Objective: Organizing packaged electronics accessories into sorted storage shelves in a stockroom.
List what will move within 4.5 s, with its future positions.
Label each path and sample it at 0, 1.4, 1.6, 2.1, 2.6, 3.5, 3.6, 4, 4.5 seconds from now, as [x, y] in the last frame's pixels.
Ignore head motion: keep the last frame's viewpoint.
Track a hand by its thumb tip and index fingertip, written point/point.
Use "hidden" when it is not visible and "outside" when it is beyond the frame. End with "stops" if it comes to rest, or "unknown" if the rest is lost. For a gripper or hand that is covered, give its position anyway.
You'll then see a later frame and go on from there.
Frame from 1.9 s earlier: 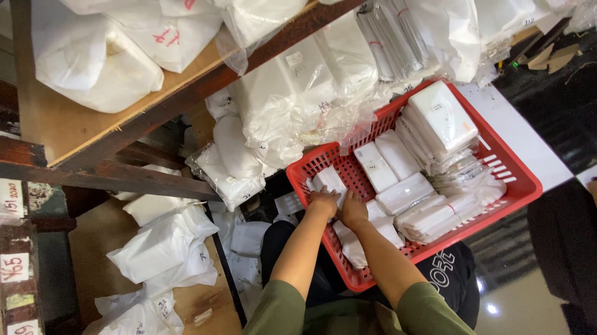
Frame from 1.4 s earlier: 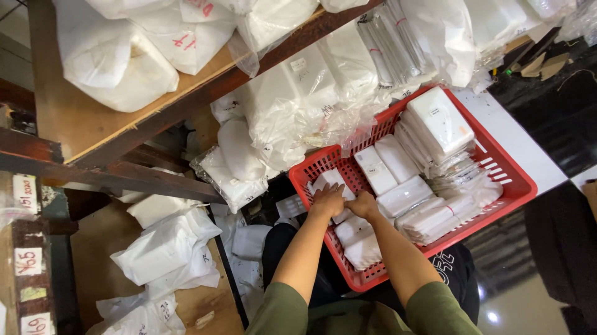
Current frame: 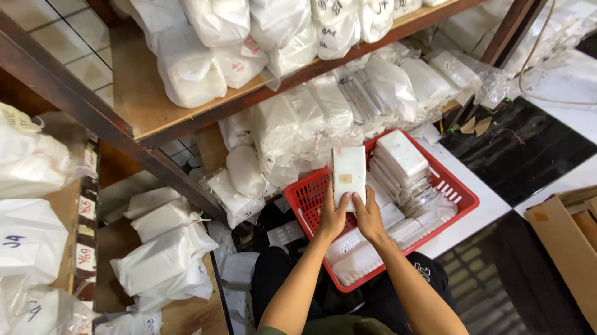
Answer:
white packet bundle with tan sticker: [349, 176] [245, 142] [230, 126] [191, 63] [172, 43] [168, 25] [178, 33] stops
left hand: [348, 192]/[333, 172] [262, 181]/[217, 152] [253, 170]/[200, 138] [214, 102]/[157, 71] [175, 64]/[144, 42] [186, 57]/[134, 28] [189, 63]/[136, 26] [218, 84]/[184, 48] [261, 106]/[239, 74]
right hand: [353, 192]/[362, 184] [264, 168]/[269, 138] [253, 156]/[257, 126] [208, 79]/[219, 83] [198, 77]/[174, 41] [198, 76]/[182, 35] [204, 80]/[191, 37] [232, 89]/[224, 45] [261, 100]/[259, 62]

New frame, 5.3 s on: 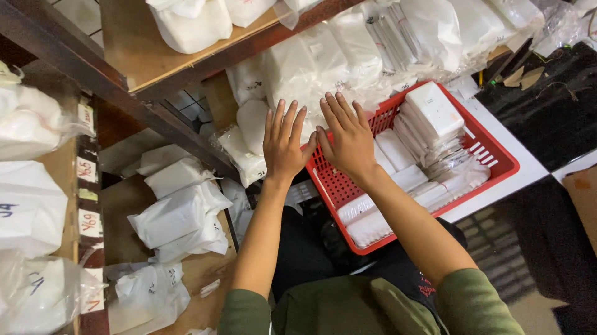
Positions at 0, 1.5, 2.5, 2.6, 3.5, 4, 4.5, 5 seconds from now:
white packet bundle with yellow band: [356, 208] [368, 193] [344, 166] [351, 163] [361, 146] [322, 141] [266, 139] [166, 83]
left hand: [317, 129]/[306, 107] [329, 192]/[330, 190] [347, 178]/[336, 162] [349, 176]/[335, 162] [348, 169]/[341, 144] [315, 164]/[302, 138] [272, 168]/[248, 140] [201, 132]/[154, 96]
right hand: [318, 125]/[320, 99] [343, 201]/[343, 202] [355, 183]/[353, 184] [359, 183]/[359, 184] [369, 177]/[370, 167] [342, 168]/[340, 157] [302, 163]/[298, 150] [240, 117]/[235, 101]

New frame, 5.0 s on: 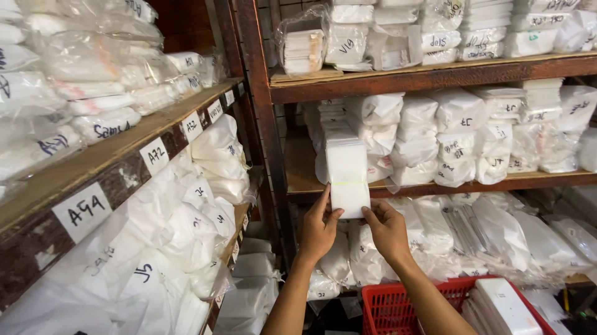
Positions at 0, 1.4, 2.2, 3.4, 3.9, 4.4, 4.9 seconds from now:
white packet bundle with yellow band: [348, 178] [332, 134] [332, 139] stops
left hand: [342, 210]/[329, 184] [329, 141]/[321, 128] [363, 174]/[353, 151] [412, 238]/[408, 218] [420, 285]/[415, 264] [422, 320]/[416, 299] outside/[423, 333]
right hand: [365, 210]/[363, 202] [355, 159]/[350, 130] [372, 172]/[374, 149] [421, 235]/[423, 217] [429, 285]/[434, 269] [427, 315]/[432, 302] [424, 325]/[432, 320]

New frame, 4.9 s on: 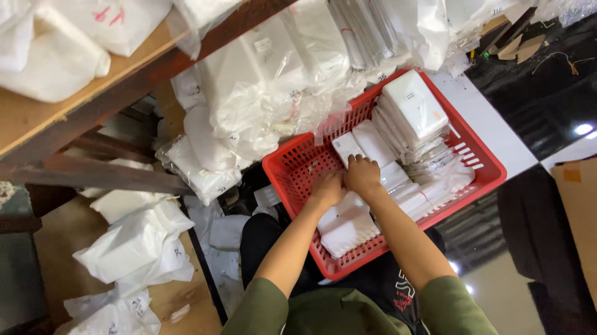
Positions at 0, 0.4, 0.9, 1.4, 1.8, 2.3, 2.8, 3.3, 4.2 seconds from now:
white packet bundle with small handwritten label: [350, 152] [349, 151] [347, 152] [345, 151] [344, 153] [342, 154] [344, 153] [341, 170] [358, 164]
left hand: [347, 189]/[344, 173] [350, 188]/[346, 166] [349, 175]/[335, 161] [346, 171]/[344, 169] [340, 159]/[332, 154] [346, 156]/[338, 158] [338, 146]/[335, 154] [347, 158]/[335, 168] [359, 206]/[339, 169]
right hand: [344, 170]/[352, 159] [349, 173]/[355, 159] [346, 168]/[362, 157] [343, 162]/[359, 158] [338, 155]/[357, 158] [339, 149]/[358, 156] [343, 146]/[356, 151] [343, 163]/[353, 160] [365, 217]/[388, 175]

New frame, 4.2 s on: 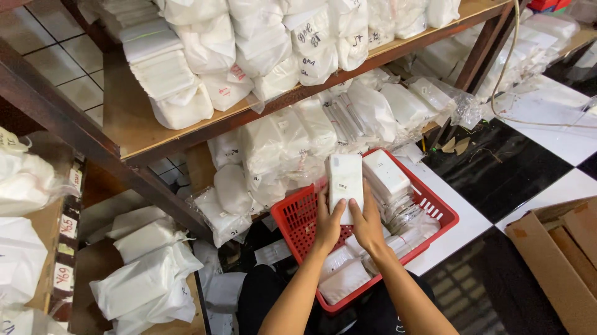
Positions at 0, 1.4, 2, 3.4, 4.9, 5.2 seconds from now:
white packet bundle with small handwritten label: [346, 187] [262, 185] [187, 165] [138, 47] [132, 37] [130, 28]
left hand: [347, 198]/[334, 182] [267, 201]/[242, 175] [200, 182]/[168, 151] [116, 31]/[131, 40] [117, 27]/[99, 13] [145, 52]/[91, 23]
right hand: [351, 200]/[362, 177] [282, 219]/[290, 160] [218, 216]/[224, 134] [170, 74]/[153, 48] [164, 74]/[148, 29] [168, 71]/[154, 28]

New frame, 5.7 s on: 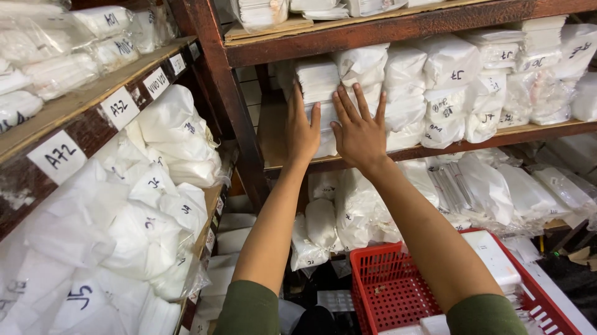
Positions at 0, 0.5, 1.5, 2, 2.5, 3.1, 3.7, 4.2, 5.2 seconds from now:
white plastic-wrapped packet bundle: hidden [405, 334] [405, 334] [405, 334] [405, 334] [402, 331] [403, 331] [408, 327] [389, 305]
left hand: [319, 104]/[297, 82] [341, 133]/[328, 106] [390, 190]/[384, 164] [401, 222]/[396, 199] [404, 273]/[400, 250] [392, 313]/[391, 314] [403, 333]/[397, 330] [410, 330]/[400, 318] [393, 331]/[406, 295]
right hand: [331, 123]/[334, 92] [347, 133]/[353, 105] [398, 190]/[405, 166] [413, 221]/[415, 203] [406, 270]/[404, 254] [410, 327]/[409, 321] [408, 317]/[410, 317] [407, 309]/[408, 309] [414, 301]/[413, 298]

